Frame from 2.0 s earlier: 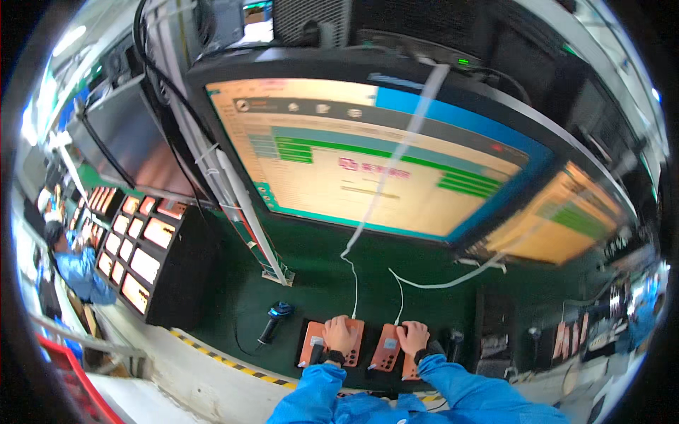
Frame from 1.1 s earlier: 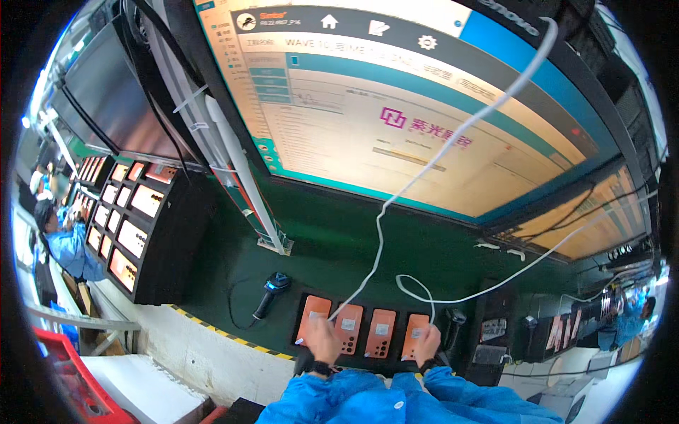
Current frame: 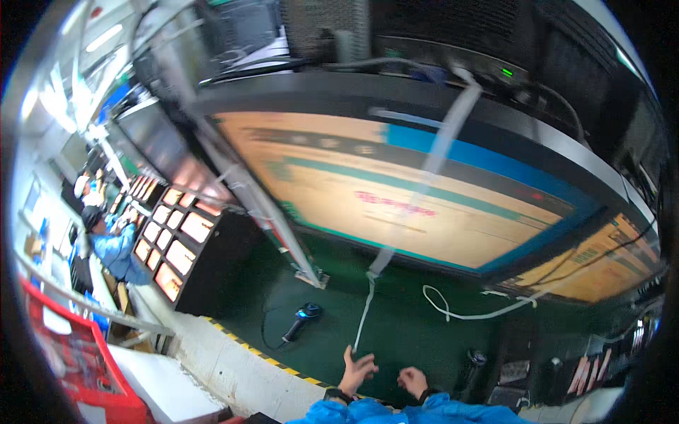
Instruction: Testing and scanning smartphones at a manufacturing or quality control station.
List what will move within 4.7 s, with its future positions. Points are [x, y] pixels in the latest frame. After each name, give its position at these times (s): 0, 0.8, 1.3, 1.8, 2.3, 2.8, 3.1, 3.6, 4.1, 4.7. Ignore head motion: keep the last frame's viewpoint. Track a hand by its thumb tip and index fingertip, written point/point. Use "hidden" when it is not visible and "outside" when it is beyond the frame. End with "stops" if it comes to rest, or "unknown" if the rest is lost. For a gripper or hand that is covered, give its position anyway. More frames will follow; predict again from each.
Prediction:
black foam tray of orange phones: [405, 347] [464, 313] stops
stack of black foam phone trays: [191, 252] [191, 252] [191, 252] [223, 252] [204, 278] [181, 310] [174, 317] [180, 367] outside outside
left hand: [371, 365]/[350, 349] [249, 379]/[252, 376] [221, 335]/[225, 333] [223, 311]/[226, 311] [207, 299]/[210, 299] [207, 308]/[210, 308] [201, 314]/[205, 314] [209, 326]/[215, 325] [311, 383]/[316, 383] [316, 378]/[319, 378]
right hand: [401, 374]/[400, 373] [312, 365]/[312, 363] [291, 258]/[290, 260] [307, 225]/[304, 227] [297, 251]/[295, 255] [259, 275]/[264, 283] [240, 264]/[235, 274] [277, 349]/[267, 355] outside outside

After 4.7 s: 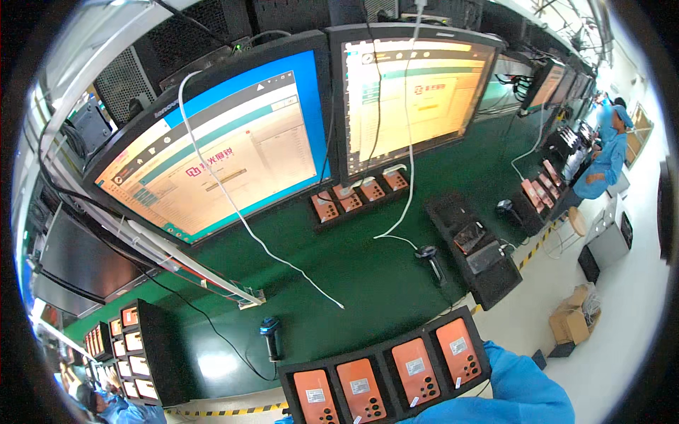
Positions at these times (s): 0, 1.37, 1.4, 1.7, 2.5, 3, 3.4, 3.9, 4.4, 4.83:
stack of black foam phone trays: [386, 376] [355, 323] stops
white USB cable: [239, 214] [302, 198] [304, 205] [377, 209] [379, 205] [262, 213] [212, 218] [224, 211] [204, 218] [194, 222]
black and blue barcode scanner: [271, 335] [255, 340] [250, 342] [272, 364] [255, 344] [257, 337] stops
orange smartphone: [315, 397] [315, 397] [315, 397] [315, 397] [315, 397] [315, 397] [316, 340] [313, 338] [309, 337] [308, 343]
left hand: [326, 376]/[328, 374] [269, 347]/[270, 352] [264, 350]/[266, 354] [281, 378]/[282, 380] [268, 355]/[261, 353] [287, 336]/[271, 325] [305, 330]/[279, 314] [311, 336]/[286, 309] [312, 346]/[280, 329] [314, 349]/[283, 334]
right hand: [458, 328]/[452, 337] [334, 317]/[323, 307] [355, 315]/[348, 311] [448, 331]/[450, 343] [461, 358]/[458, 368] [392, 297]/[385, 309] [312, 311]/[311, 313] [309, 304]/[309, 305] [291, 315]/[292, 309] [286, 331]/[287, 326]

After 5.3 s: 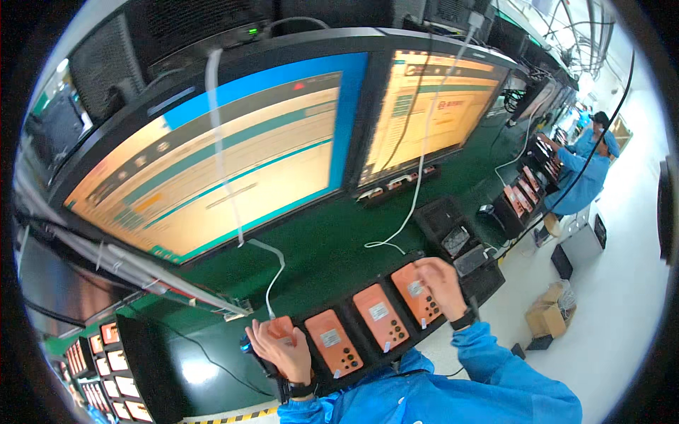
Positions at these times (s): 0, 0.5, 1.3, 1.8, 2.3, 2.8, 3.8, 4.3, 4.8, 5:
white USB cable: [420, 175] [420, 175] [420, 175] [420, 175] [395, 176] [435, 152] [412, 188] [396, 227] stops
black barcode scanner: hidden [414, 268] [443, 298] [429, 273] [430, 254] stops
orange smartphone: [416, 294] [416, 294] [416, 294] [416, 294] [416, 294] [417, 296] [438, 292] [416, 278] [423, 269] [423, 269]
left hand: [291, 334]/[266, 324] [375, 316]/[364, 303] [374, 313]/[367, 302] [375, 315]/[368, 306] [415, 314]/[399, 300] [414, 291]/[398, 282] [428, 299]/[422, 292] [399, 286]/[393, 277] [454, 310]/[461, 313] [482, 314]/[487, 317]
right hand: [423, 270]/[419, 265] [413, 285]/[419, 275] [451, 325]/[444, 317] [423, 284]/[426, 276] [397, 261]/[397, 249] [423, 244]/[417, 245] [440, 287]/[433, 284] [448, 307]/[444, 305] [470, 368]/[468, 371] [464, 373]/[460, 372]

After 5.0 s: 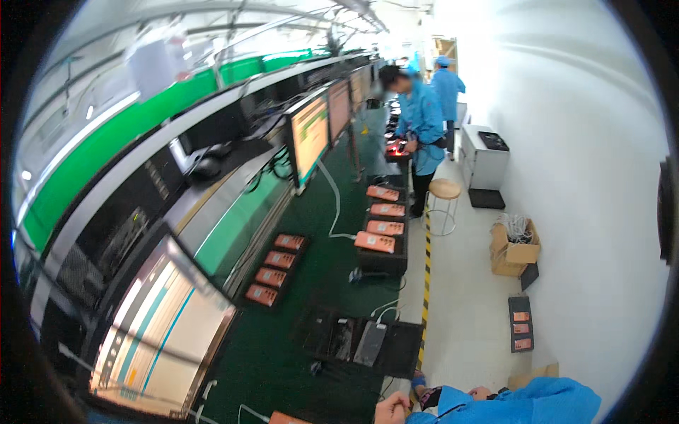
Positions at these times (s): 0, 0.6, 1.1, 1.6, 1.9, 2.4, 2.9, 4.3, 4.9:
white USB cable: [336, 196] [336, 196] [336, 196] [336, 196] [336, 196] [311, 171] [313, 173] [292, 219] [287, 221]
black barcode scanner: [364, 276] [364, 276] [364, 276] [364, 276] [364, 276] [364, 276] [364, 276] [370, 273] [388, 240]
orange smartphone: [375, 242] [375, 242] [373, 246] [372, 247] [372, 248] [382, 242] [383, 253] stops
left hand: [398, 406]/[405, 406] [463, 300]/[466, 297] [382, 261]/[368, 262] [374, 255]/[372, 261] [379, 257]/[375, 262] [388, 247]/[380, 251] [388, 257]/[386, 266] [375, 265]/[367, 282] [394, 234]/[386, 249]
right hand: [469, 396]/[465, 395] [506, 348]/[501, 352] [483, 291]/[481, 294] [425, 216]/[423, 219] [376, 209]/[375, 213] [362, 237]/[365, 247] [365, 219]/[366, 230] [375, 235]/[374, 242] [375, 234]/[379, 237]

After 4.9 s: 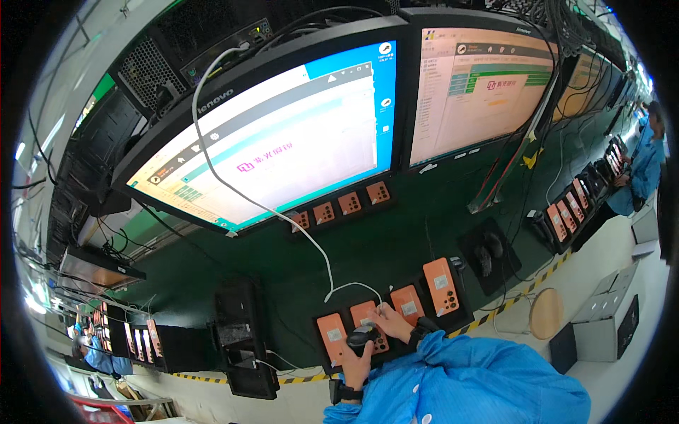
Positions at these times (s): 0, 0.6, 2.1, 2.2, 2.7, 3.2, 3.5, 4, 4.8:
white USB cable: [276, 214] [275, 203] [258, 211] [256, 214] [250, 216] [246, 216] [248, 214] [247, 199] [247, 199]
black barcode scanner: [360, 339] [300, 323] stops
orange smartphone: [368, 323] [368, 323] [368, 334] [368, 334] [368, 334] [369, 334] [371, 331] [374, 320] [365, 306]
left hand: [371, 343]/[351, 339] [308, 323]/[288, 322] [379, 337]/[372, 332] [378, 337]/[372, 332] [378, 338]/[372, 333] [378, 338]/[372, 331] [379, 335]/[373, 328] [371, 311]/[365, 308] [385, 328]/[379, 307]
right hand: [369, 314]/[376, 316] [363, 315]/[375, 311] [373, 330]/[372, 326] [373, 330]/[371, 326] [374, 330]/[372, 326] [375, 331]/[374, 326] [376, 329]/[375, 323] [406, 325]/[408, 308] [449, 275]/[456, 260]

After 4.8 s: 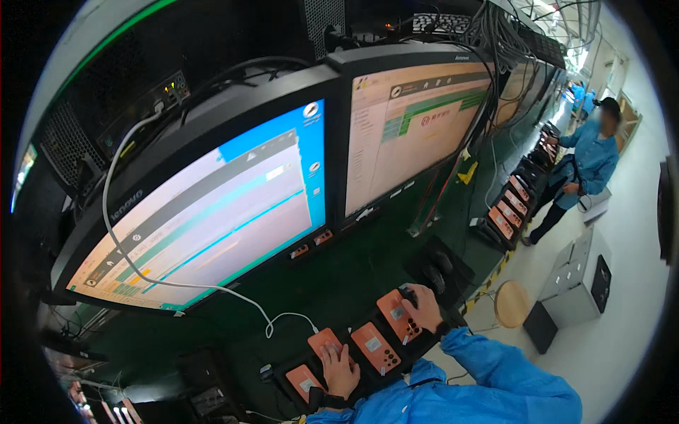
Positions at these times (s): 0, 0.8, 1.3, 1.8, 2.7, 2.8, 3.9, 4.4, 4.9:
black barcode scanner: hidden hidden [424, 290] [413, 293] [397, 337] [397, 337] [391, 337] [393, 339] [415, 301]
left hand: [355, 366]/[344, 347] [353, 360]/[339, 349] [354, 359]/[341, 349] [356, 356]/[344, 347] [356, 359]/[350, 354] [356, 360]/[350, 354] [354, 363]/[350, 361] stops
right hand: [405, 303]/[410, 287] [384, 299]/[390, 301] [413, 293]/[413, 286] [409, 301]/[415, 293] [402, 347]/[401, 327] [402, 347]/[401, 327] [395, 347]/[393, 333] [397, 350]/[397, 337] [416, 303]/[416, 297]

